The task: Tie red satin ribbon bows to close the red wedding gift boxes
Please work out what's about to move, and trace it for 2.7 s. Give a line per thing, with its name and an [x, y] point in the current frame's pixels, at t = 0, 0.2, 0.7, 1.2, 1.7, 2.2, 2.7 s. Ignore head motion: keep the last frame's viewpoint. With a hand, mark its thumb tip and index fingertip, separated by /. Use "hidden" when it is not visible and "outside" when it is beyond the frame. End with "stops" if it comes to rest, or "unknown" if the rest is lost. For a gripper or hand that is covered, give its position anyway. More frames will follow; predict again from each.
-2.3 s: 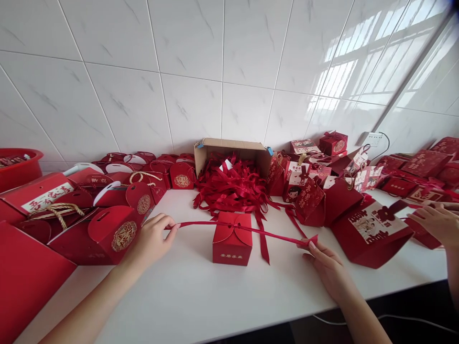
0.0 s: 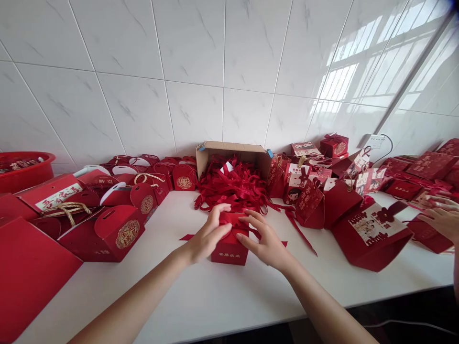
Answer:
left hand: [226, 222]/[228, 208] [216, 216]/[217, 206] [225, 223]/[224, 211] [223, 219]/[219, 212] [215, 225]/[214, 234] [211, 221]/[196, 230] [204, 226]/[182, 229]
right hand: [238, 235]/[238, 218] [248, 227]/[248, 216] [235, 237]/[235, 209] [240, 233]/[243, 205] [252, 235]/[254, 240] [260, 226]/[270, 235] [263, 226]/[274, 233]

